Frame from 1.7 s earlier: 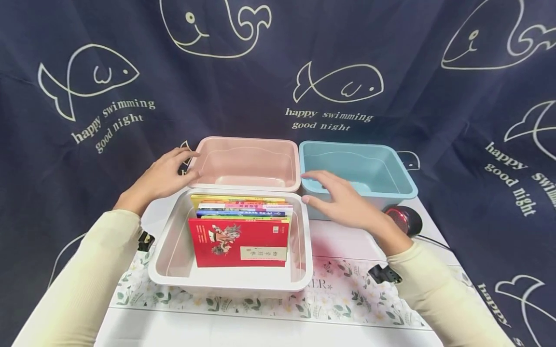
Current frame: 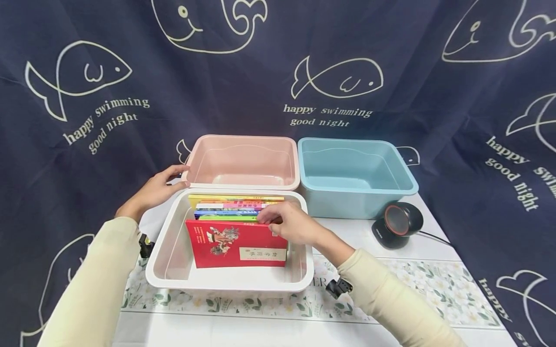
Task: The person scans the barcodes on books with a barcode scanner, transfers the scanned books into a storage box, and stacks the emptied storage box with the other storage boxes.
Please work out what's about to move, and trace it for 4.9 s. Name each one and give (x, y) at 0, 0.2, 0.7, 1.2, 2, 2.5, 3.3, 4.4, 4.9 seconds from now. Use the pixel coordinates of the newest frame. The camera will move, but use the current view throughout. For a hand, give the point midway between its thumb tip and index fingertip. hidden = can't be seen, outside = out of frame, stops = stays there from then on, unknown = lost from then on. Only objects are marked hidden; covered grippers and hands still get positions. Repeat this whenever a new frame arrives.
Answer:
red book: (237, 244) (236, 245) (233, 249) (232, 249) (238, 238) (242, 216) (300, 185) (376, 232) (381, 257)
right hand: (267, 224) (263, 226) (258, 232) (257, 232) (261, 220) (271, 199) (342, 175) (425, 235) (428, 261)

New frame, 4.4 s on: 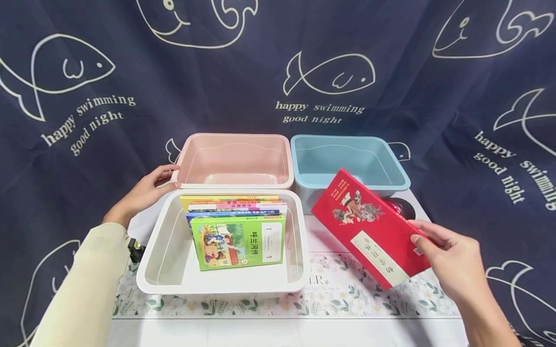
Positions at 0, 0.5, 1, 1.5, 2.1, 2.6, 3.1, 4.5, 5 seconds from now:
red book: (372, 228) (376, 253) (381, 256) (376, 230) (349, 178) (299, 152) (259, 141) (232, 176) (229, 180)
right hand: (419, 230) (421, 255) (424, 260) (423, 232) (398, 170) (339, 135) (295, 124) (261, 167) (259, 178)

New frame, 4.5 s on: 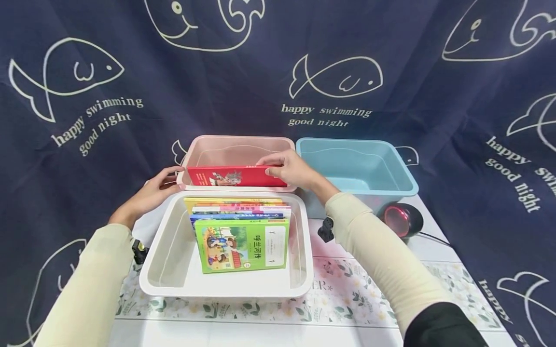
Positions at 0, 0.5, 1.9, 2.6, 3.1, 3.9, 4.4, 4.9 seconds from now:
green book: (242, 246) (242, 246) (242, 246) (242, 246) (242, 247) (241, 249) (236, 251) (232, 252)
right hand: (266, 170) (263, 181) (275, 209) (283, 222) (277, 225) (268, 229) (259, 233) (252, 239)

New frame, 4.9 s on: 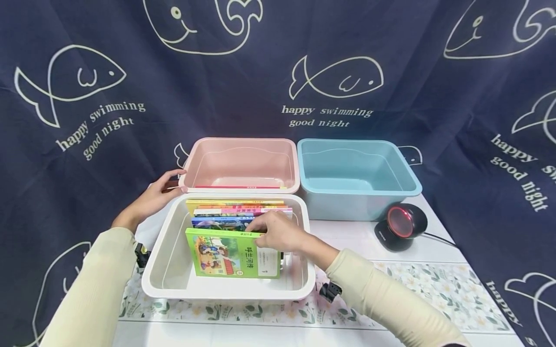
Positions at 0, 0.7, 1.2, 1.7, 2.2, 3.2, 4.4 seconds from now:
green book: (235, 254) (234, 252) (234, 229) (245, 200) (283, 180) (340, 193) (390, 245)
right hand: (253, 240) (251, 231) (258, 208) (276, 179) (317, 162) (378, 179) (426, 238)

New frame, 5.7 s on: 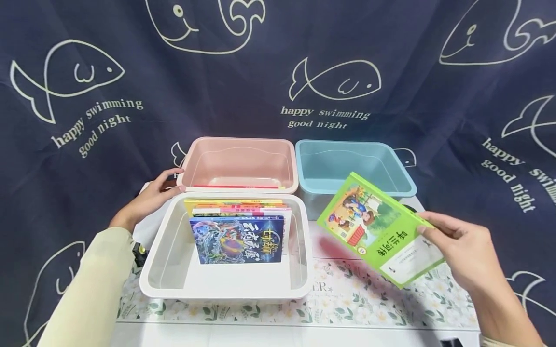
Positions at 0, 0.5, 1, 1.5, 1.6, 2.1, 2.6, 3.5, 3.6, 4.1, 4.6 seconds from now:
green book: (382, 230) (359, 183) (312, 151) (271, 137) (265, 138) (248, 153) (242, 170) (237, 183) stops
right hand: (422, 221) (400, 170) (348, 135) (302, 120) (294, 121) (272, 134) (264, 156) (259, 183) (259, 183) (260, 179) (278, 195)

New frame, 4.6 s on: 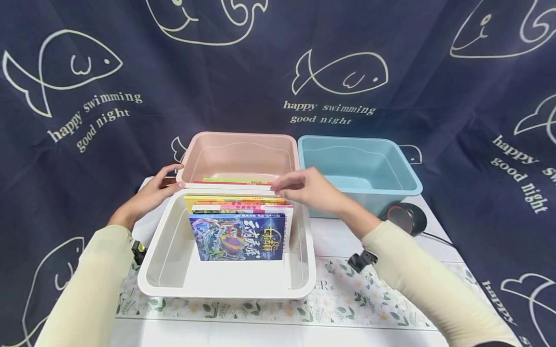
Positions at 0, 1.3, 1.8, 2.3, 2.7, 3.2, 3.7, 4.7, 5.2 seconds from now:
dark blue illustrated book: (238, 237) (231, 240) (226, 241) (225, 243) (227, 245) (239, 213) (283, 172) (386, 198) (398, 241)
right hand: (280, 192) (271, 219) (259, 224) (248, 229) (249, 227) (270, 193) (325, 154) (441, 192) (449, 240)

